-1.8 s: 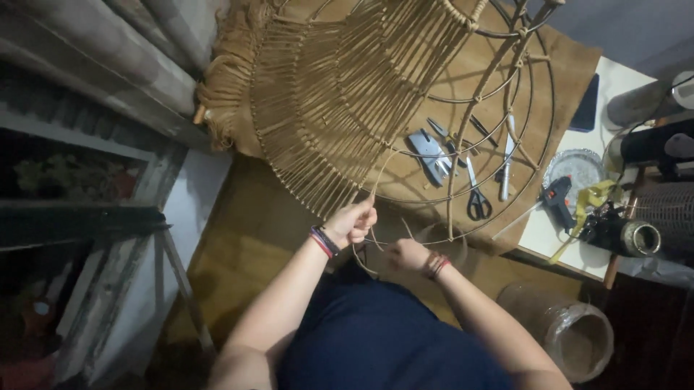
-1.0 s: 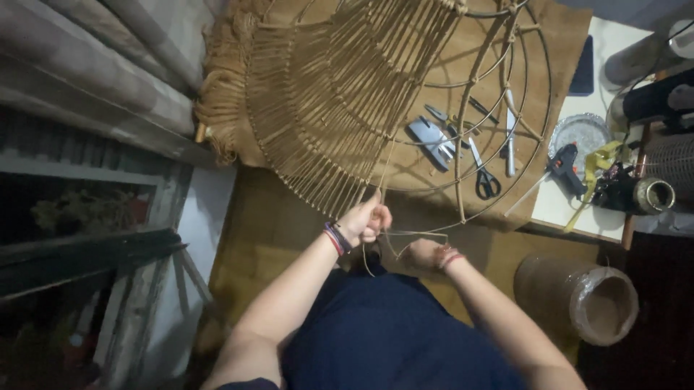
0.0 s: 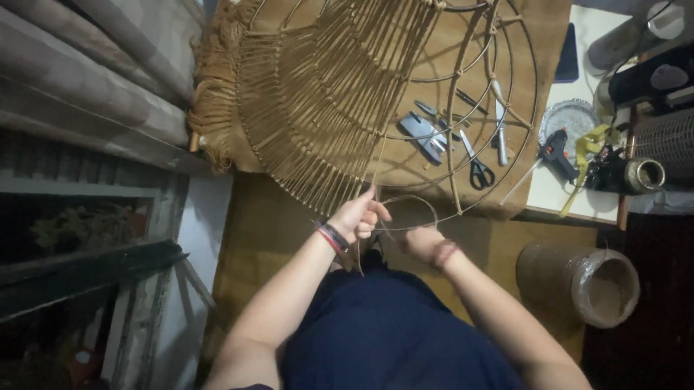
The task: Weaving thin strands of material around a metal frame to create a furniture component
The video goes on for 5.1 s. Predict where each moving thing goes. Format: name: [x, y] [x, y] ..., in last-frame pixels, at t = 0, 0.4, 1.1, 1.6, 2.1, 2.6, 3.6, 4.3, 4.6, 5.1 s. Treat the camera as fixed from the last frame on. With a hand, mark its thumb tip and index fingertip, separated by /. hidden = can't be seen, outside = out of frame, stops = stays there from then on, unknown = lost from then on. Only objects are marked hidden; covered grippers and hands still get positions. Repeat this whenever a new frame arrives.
thin tan weaving strand: [410, 199] [379, 233] [390, 221] [387, 228] [377, 228] [383, 223] [402, 221] [406, 222] [415, 225] [365, 206]
left hand: [376, 188]/[388, 218] [377, 198]/[383, 218] [381, 212]/[367, 220] [378, 215]/[366, 224] [376, 217]/[362, 218] [377, 209]/[363, 216] [362, 189]/[365, 189] [377, 186]/[377, 185] [395, 191]/[393, 188] [361, 210]/[371, 209]
right hand: [400, 243]/[404, 246] [408, 223]/[403, 224] [413, 191]/[399, 188] [408, 200]/[396, 198] [414, 177]/[396, 179] [429, 161]/[413, 157] [406, 196]/[405, 191] [364, 184]/[371, 190] [370, 184]/[377, 175] [412, 230]/[404, 235]

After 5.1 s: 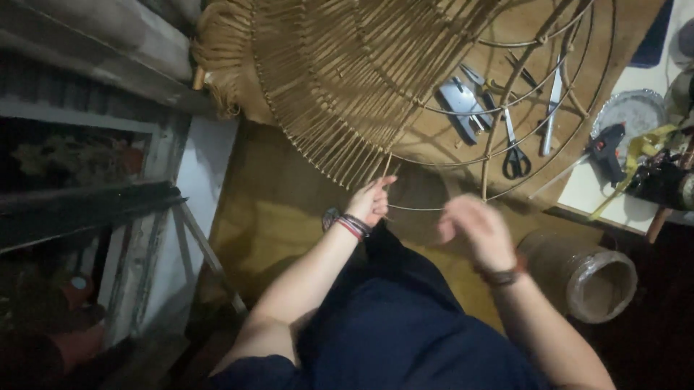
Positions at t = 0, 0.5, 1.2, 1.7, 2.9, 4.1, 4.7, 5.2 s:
thin tan weaving strand: [387, 173] [365, 247] [387, 205] [391, 225] [368, 216] [375, 234] [378, 229] [374, 240]
left hand: [383, 177]/[394, 178] [382, 194]/[378, 216] [390, 222]/[375, 230] [389, 213]/[376, 227] [358, 206]/[358, 210] [364, 202]/[365, 203] [353, 206]/[368, 208] [355, 214]/[361, 219]
right hand: [451, 217]/[439, 221] [392, 231]/[397, 232] [416, 200]/[405, 202] [402, 231]/[396, 231] [430, 215]/[424, 183] [359, 203]/[365, 208] [365, 245]/[364, 249] [392, 268]/[386, 267]

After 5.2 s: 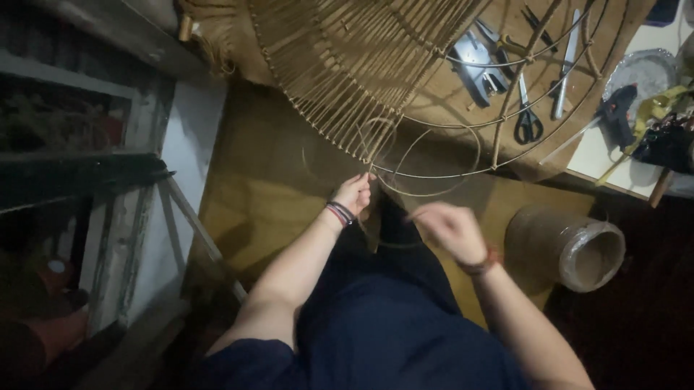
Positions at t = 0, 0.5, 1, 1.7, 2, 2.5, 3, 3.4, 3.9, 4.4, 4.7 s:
thin tan weaving strand: [396, 193] [373, 208] [389, 219] [411, 188] [388, 191] [399, 184] [434, 149] [427, 157] [431, 145] [443, 166] [453, 186]
left hand: [369, 171]/[375, 176] [381, 197]/[367, 195] [383, 178]/[385, 197] [376, 182]/[364, 192] [359, 177]/[367, 186] [357, 168]/[359, 174] [391, 120]/[404, 139] [393, 140]/[395, 144] [405, 132]/[414, 149] [401, 113]/[412, 120] [385, 141]/[397, 148]
right hand: [425, 215]/[418, 215] [404, 174]/[393, 173] [398, 236]/[405, 238] [511, 164]/[501, 167] [557, 139]/[551, 150] [476, 108]/[487, 110] [399, 117]/[399, 114] [406, 126]/[395, 121] [416, 116]/[414, 115] [601, 178]/[601, 185] [529, 172]/[531, 165]

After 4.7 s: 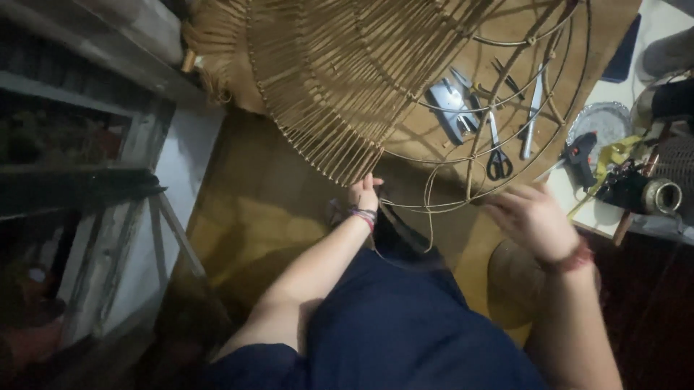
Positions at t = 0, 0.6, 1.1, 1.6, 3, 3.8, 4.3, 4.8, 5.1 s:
thin tan weaving strand: [428, 217] [431, 181] [435, 179] [428, 176] [449, 167] [450, 156] [454, 152] [476, 147] [472, 144]
left hand: [370, 172]/[381, 178] [398, 132]/[411, 154] [410, 148]/[410, 165] [407, 150]/[406, 152] [433, 97]/[426, 101] [421, 110]/[426, 119] [452, 131]/[447, 124] [518, 30]/[486, 11] [496, 36]/[488, 22]
right hand: [491, 209]/[493, 203] [424, 97]/[426, 93] [410, 101]/[430, 102] [435, 82]/[431, 89] [468, 121]/[468, 99] [428, 85]/[429, 90] [464, 44]/[456, 45] [483, 39]/[469, 44] [467, 56]/[465, 54]

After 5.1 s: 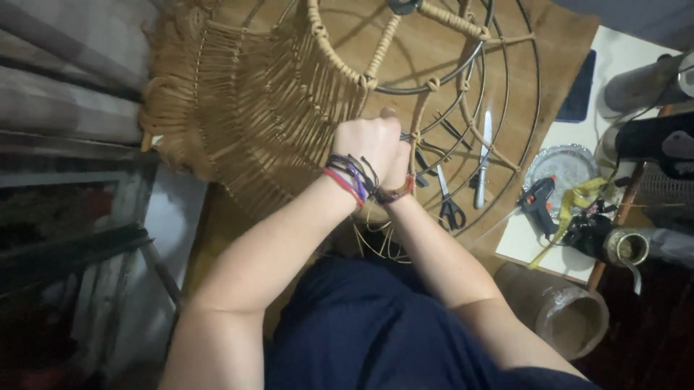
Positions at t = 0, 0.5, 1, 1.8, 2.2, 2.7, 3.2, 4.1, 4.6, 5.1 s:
thin tan weaving strand: [380, 236] [371, 223] [375, 192] [384, 213] [366, 221] [356, 227] [351, 229] [363, 253] [376, 280] [356, 306]
black binder clip: hidden hidden hidden hidden [472, 198] [366, 131] [356, 139] [362, 135] stops
left hand: [390, 138]/[382, 124] [393, 137]/[377, 151] [365, 154]/[371, 149] [353, 161]/[359, 153] [360, 159]/[365, 158] [354, 160]/[361, 157] [354, 161]/[361, 156] [361, 231]/[365, 225] [378, 267]/[400, 281] [347, 321]/[362, 310]
right hand: [373, 148]/[372, 147] [388, 133]/[379, 141] [396, 169]/[390, 152] [482, 177]/[488, 177] [481, 192]/[482, 193] [366, 137]/[372, 142] [361, 134]/[366, 117] [417, 243]/[435, 225] [375, 324]/[374, 323] [358, 348]/[360, 345]

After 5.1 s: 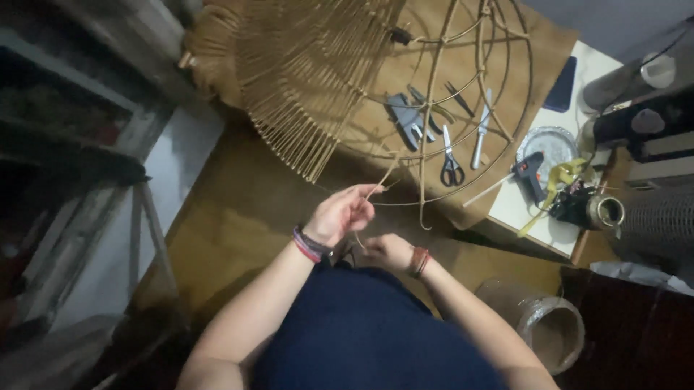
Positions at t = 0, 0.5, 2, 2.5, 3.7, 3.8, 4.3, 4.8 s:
thin tan weaving strand: [369, 200] [338, 203] [373, 211] [370, 196] [378, 188] [376, 185] [378, 190] [379, 183]
left hand: [361, 204]/[374, 203] [330, 203]/[354, 207] [329, 255]/[337, 259] [343, 213]/[349, 206] [358, 152]/[356, 160] [357, 154]/[356, 161] [362, 168]/[358, 168] [392, 168]/[389, 162]
right hand: [363, 249]/[364, 250] [336, 266]/[340, 265] [369, 228]/[358, 221] [369, 265]/[373, 248] [424, 69]/[415, 82] [424, 68]/[416, 83] [423, 78]/[421, 87] [421, 186]/[412, 191]

